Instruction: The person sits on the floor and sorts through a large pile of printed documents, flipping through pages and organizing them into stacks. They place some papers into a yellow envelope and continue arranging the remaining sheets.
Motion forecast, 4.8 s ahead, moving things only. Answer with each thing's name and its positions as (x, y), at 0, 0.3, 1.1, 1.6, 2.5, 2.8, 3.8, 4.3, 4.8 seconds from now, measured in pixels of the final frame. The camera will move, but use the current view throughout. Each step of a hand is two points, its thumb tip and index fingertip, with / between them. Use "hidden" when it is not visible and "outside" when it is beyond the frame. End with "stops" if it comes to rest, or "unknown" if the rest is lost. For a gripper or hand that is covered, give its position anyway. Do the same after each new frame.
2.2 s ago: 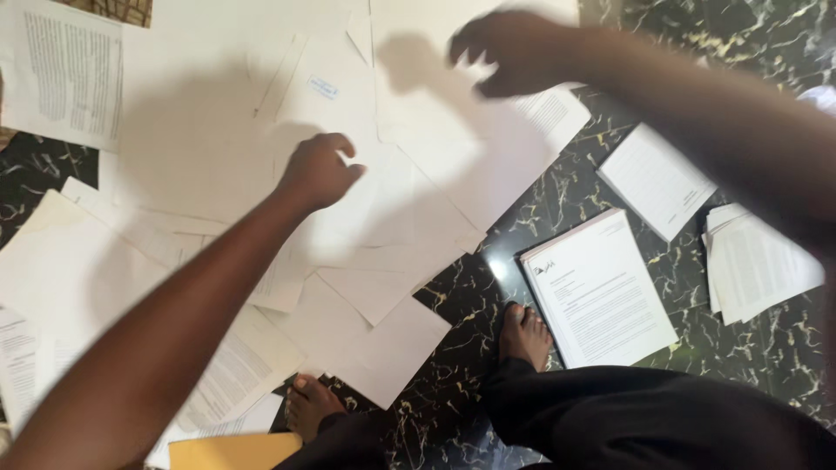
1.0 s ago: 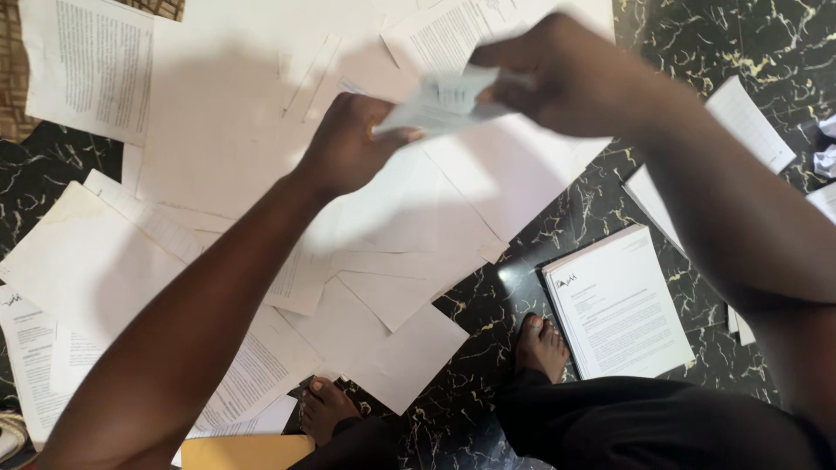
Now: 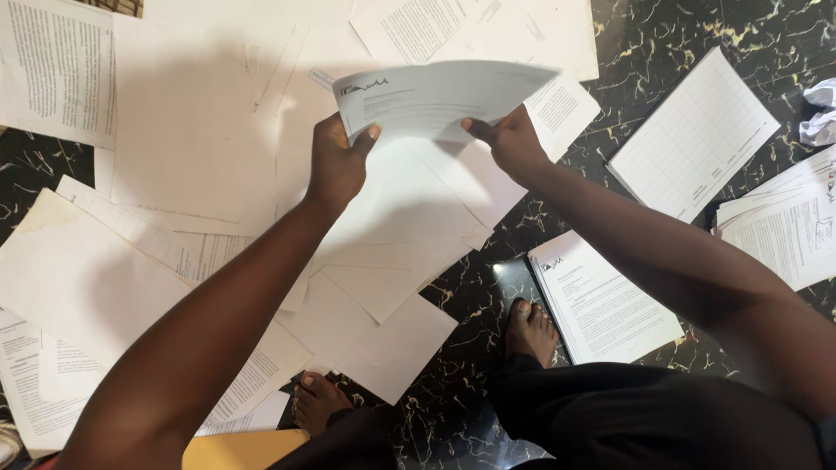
bundle of printed letters: (438, 104) (439, 91) (341, 91) (348, 96) (344, 109) (340, 128) (394, 177) (388, 168) (410, 165)
blank white sheet: (483, 176) (483, 176) (492, 115) (495, 102) (489, 71) (613, 61) hidden hidden hidden
printed letter with folded edge: (559, 107) (559, 107) (559, 107) (559, 107) (559, 107) (559, 107) (538, 83) (531, 89) (487, 99)
left hand: (379, 123)/(381, 113) (371, 119)/(370, 115) (307, 114)/(319, 111) (307, 116)/(318, 114) (305, 130)/(314, 128) (307, 145)/(292, 137) (345, 148)/(360, 144) (342, 143)/(359, 136) (378, 140)/(385, 121)
right hand: (463, 118)/(470, 112) (461, 134)/(469, 131) (525, 139)/(548, 109) (527, 120)/(552, 91) (496, 52)/(506, 39) (650, 7)/outside (495, 107)/(509, 79) (486, 116)/(503, 99) (474, 143)/(468, 100)

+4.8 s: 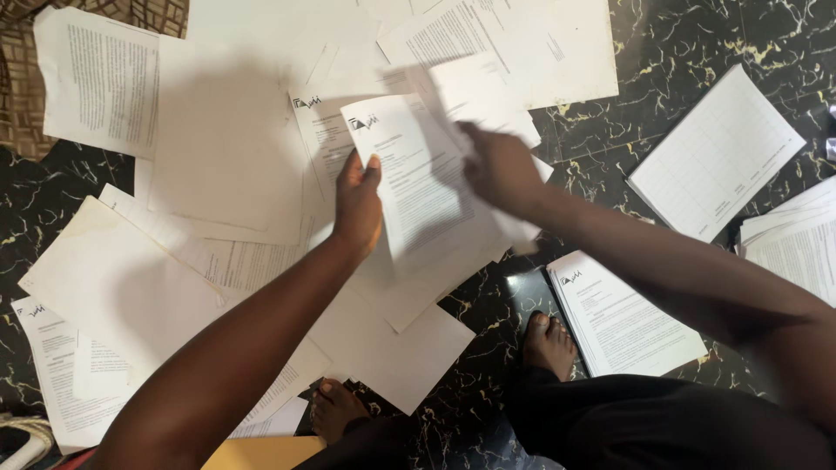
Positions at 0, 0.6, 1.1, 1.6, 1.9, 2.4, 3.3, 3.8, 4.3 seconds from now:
bundle of printed letters: (408, 183) (416, 201) (427, 198) (404, 146) (415, 132) (412, 118) (429, 149) (394, 153) (386, 160)
printed letter with folded edge: (477, 120) (428, 162) (437, 166) (408, 145) (419, 131) (415, 117) (433, 149) (400, 150) (393, 156)
printed letter with logo: (460, 33) (460, 33) (460, 33) (460, 33) (460, 33) (460, 33) (460, 33) (460, 33) (519, 2)
left hand: (376, 161)/(384, 143) (394, 160)/(408, 151) (394, 164)/(409, 162) (373, 125)/(393, 116) (347, 105)/(370, 98) (356, 109)/(354, 92) (378, 170)/(382, 166) (379, 160)/(388, 166) (380, 157)/(390, 159)
right hand: (467, 161)/(460, 121) (423, 217)/(412, 161) (407, 234)/(404, 166) (491, 115)/(479, 69) (488, 130)/(474, 105) (470, 117)/(474, 84) (473, 172)/(474, 151) (513, 54)/(538, 32) (513, 51)/(535, 29)

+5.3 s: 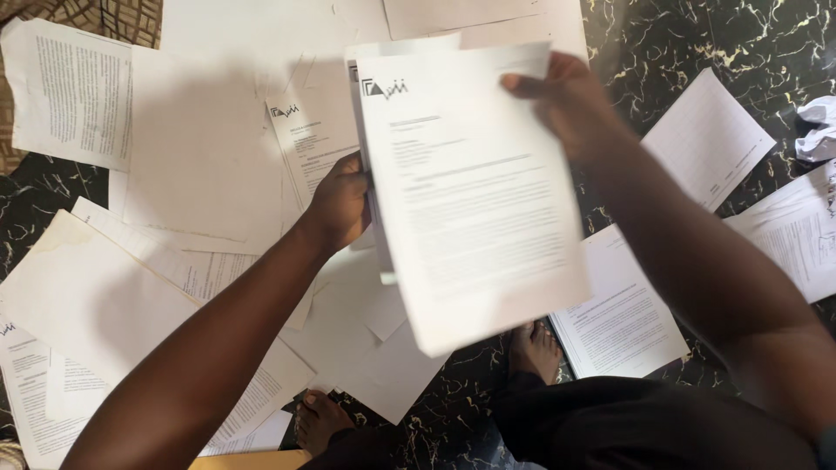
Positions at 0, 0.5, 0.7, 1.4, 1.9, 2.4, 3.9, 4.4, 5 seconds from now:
bundle of printed letters: (379, 163) (453, 169) (455, 170) (411, 149) (426, 88) (431, 107) (396, 147) (419, 176) (405, 182)
printed letter with logo: (473, 196) (454, 165) (452, 166) (407, 149) (421, 95) (423, 115) (385, 156) (408, 179) (406, 173)
left hand: (390, 168)/(410, 157) (371, 143)/(411, 135) (389, 150)/(417, 140) (368, 149)/(378, 130) (362, 135)/(366, 119) (363, 141)/(366, 125) (349, 143)/(355, 135) (350, 125)/(363, 121) (347, 136)/(357, 135)
right hand: (514, 82)/(511, 67) (496, 75)/(491, 59) (496, 77)/(492, 61) (466, 132)/(454, 115) (480, 118)/(476, 103) (477, 123)/(475, 115) (461, 154)/(459, 156) (466, 174)/(461, 170) outside

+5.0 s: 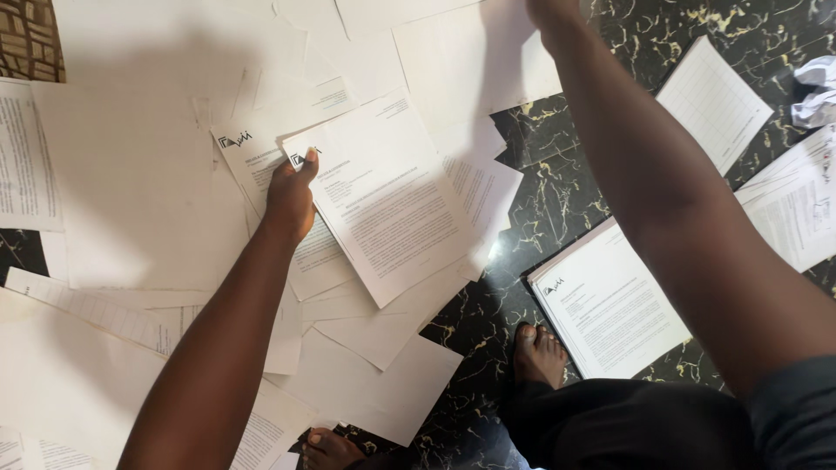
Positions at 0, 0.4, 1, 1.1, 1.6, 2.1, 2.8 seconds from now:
bundle of printed letters: (379, 196) (386, 208) (381, 215) (380, 215) (392, 216) (371, 218) (402, 210)
printed letter with logo: (379, 196) (386, 208) (381, 215) (380, 215) (392, 216) (371, 218) hidden
printed letter with blue stamp: (411, 10) (407, 19) (400, 9) (384, 13) hidden (357, 329) (381, 237)
left hand: (315, 152)/(326, 150) (323, 160)/(334, 159) (317, 167)/(326, 166) (319, 167)/(327, 167) (327, 169)/(336, 173) (342, 166)/(361, 164) (352, 163)/(371, 157)
right hand: (506, 3)/(503, 4) outside/(510, 2) (470, 19)/(469, 6) (469, 18)/(463, 2) (574, 87)/(569, 73) (422, 160)/(415, 150) (380, 146)/(380, 126)

